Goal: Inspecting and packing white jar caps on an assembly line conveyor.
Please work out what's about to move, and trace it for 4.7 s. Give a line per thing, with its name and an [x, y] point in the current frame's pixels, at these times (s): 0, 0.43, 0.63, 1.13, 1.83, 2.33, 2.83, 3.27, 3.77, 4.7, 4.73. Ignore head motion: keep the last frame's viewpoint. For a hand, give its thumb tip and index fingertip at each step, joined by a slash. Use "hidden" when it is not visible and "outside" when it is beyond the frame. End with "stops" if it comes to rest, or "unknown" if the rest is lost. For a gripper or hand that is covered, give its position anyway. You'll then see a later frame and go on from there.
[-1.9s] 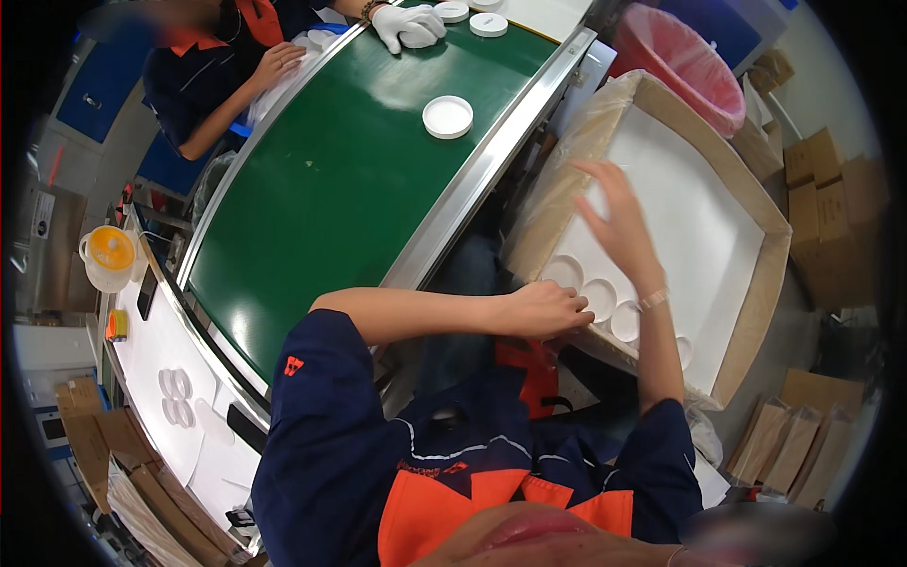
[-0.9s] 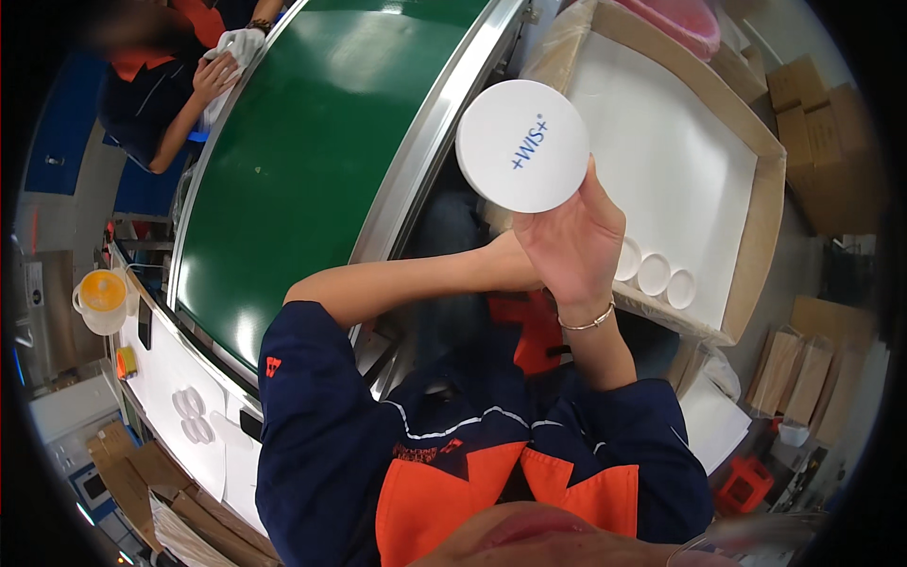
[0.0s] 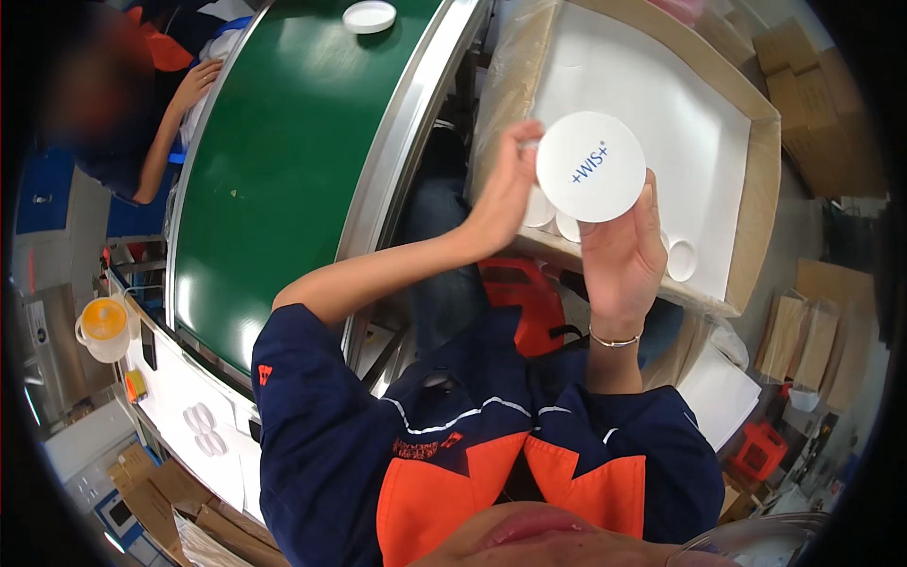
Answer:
white jar cap: [591, 166] [588, 208] [642, 198] [581, 230] [681, 249] [708, 255] [704, 263] [701, 270] [698, 278] stops
left hand: [544, 169]/[547, 134] [565, 183]/[570, 127] [543, 167]/[533, 112] [582, 217]/[582, 188] [558, 215]/[547, 212] [561, 214]/[545, 212] [560, 220]/[544, 218] [559, 220]/[544, 216] [530, 248]/[532, 229] [516, 237]/[520, 220] [513, 233]/[519, 217]
right hand: [650, 197]/[629, 159] [635, 215]/[625, 209] [665, 210]/[662, 212] [615, 223]/[610, 228] [713, 244]/[718, 242] [695, 245]/[700, 252] [688, 253]/[692, 268] [684, 258]/[691, 268] [761, 255]/[787, 254] [737, 270]/[747, 272] [739, 266]/[748, 269]

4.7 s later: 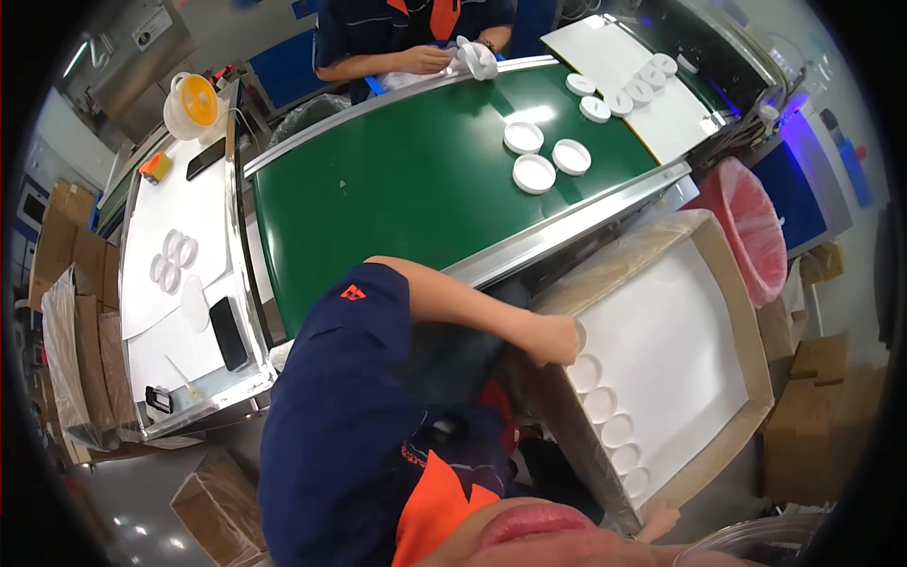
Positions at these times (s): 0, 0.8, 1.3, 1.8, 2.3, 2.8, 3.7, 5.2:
bunch of four white jar caps: [543, 156] [543, 156] [543, 156] [543, 156] [543, 156] [543, 156] [543, 156] [500, 169]
left hand: [541, 361]/[553, 354] [544, 375]/[554, 360] [537, 373]/[551, 360] [534, 371]/[552, 357] [615, 429]/[631, 418] outside [534, 380]/[545, 381] [497, 173]/[496, 164]
right hand: [667, 500]/[672, 506] [726, 452]/[740, 450] [716, 440]/[724, 434] [713, 438]/[722, 432] [713, 436]/[720, 430] [713, 440]/[719, 434] [712, 446]/[715, 443] [711, 447]/[715, 443]

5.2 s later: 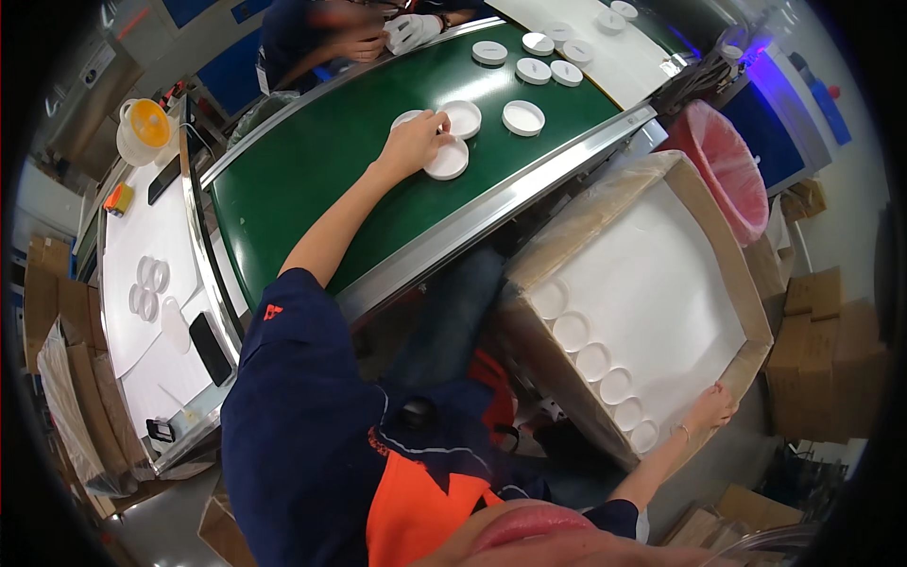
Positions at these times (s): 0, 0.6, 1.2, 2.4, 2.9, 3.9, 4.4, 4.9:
lined cardboard tray: [641, 305] [640, 298] [638, 302] [628, 312] [634, 325] [611, 341] [610, 334] [602, 337]
bunch of four white jar caps: [451, 135] [464, 118] [457, 124] [471, 134] [625, 307] hidden hidden hidden
left hand: [451, 140]/[448, 131] [479, 124]/[496, 110] [470, 127]/[494, 116] [459, 132]/[468, 130] [601, 302]/[612, 280] unknown
right hand: [717, 391]/[720, 387] [716, 385]/[721, 377] [716, 383]/[720, 376] [716, 388]/[721, 385] [711, 394]/[726, 392] [736, 392]/[733, 402] [730, 392]/[746, 391] [720, 404]/[730, 407]

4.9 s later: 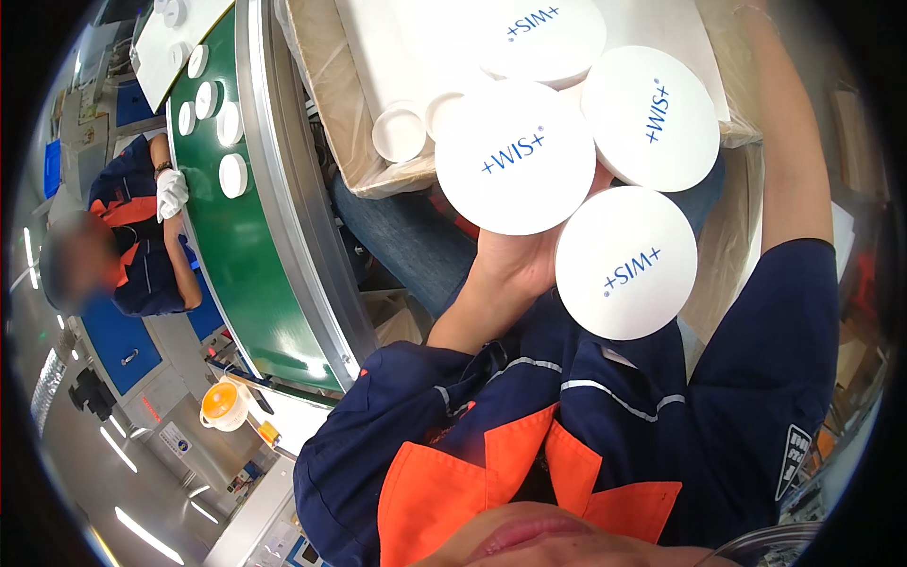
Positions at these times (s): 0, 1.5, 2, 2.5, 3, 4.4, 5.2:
lined cardboard tray: [524, 50] [559, 24] [537, 13] [535, 15] [518, 13] outside outside
bunch of four white jar caps: hidden [473, 35] [467, 36] [509, 25] [528, 25] [503, 47] [503, 47]

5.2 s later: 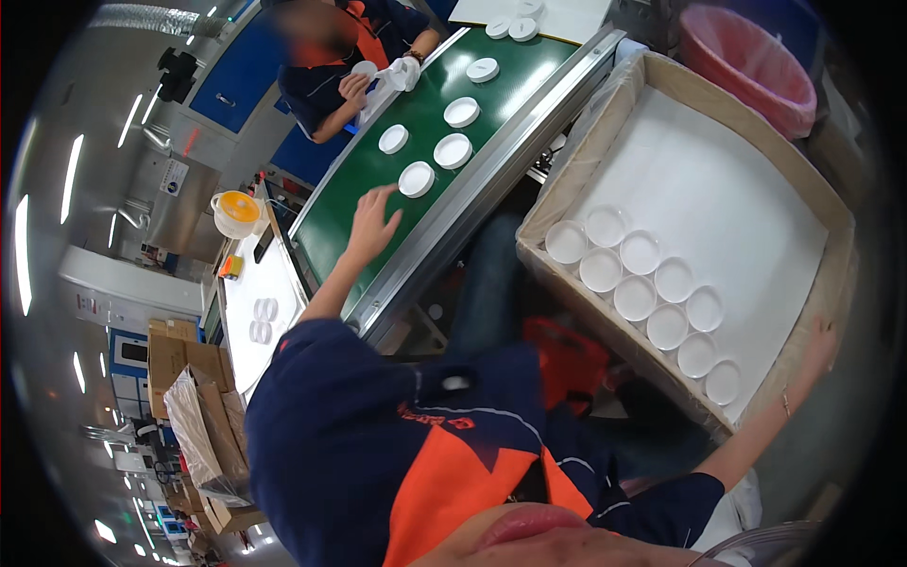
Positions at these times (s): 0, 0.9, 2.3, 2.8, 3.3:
lined cardboard tray: [694, 234] [697, 235] [700, 241] [689, 254] [693, 251]
bunch of three white jar caps: [421, 156] [397, 166] [383, 162] [648, 275] [666, 298]
left hand: [395, 215]/[393, 190] [413, 175]/[404, 144] [408, 169]/[416, 158] [615, 248]/[662, 265] [626, 262]/[680, 287]

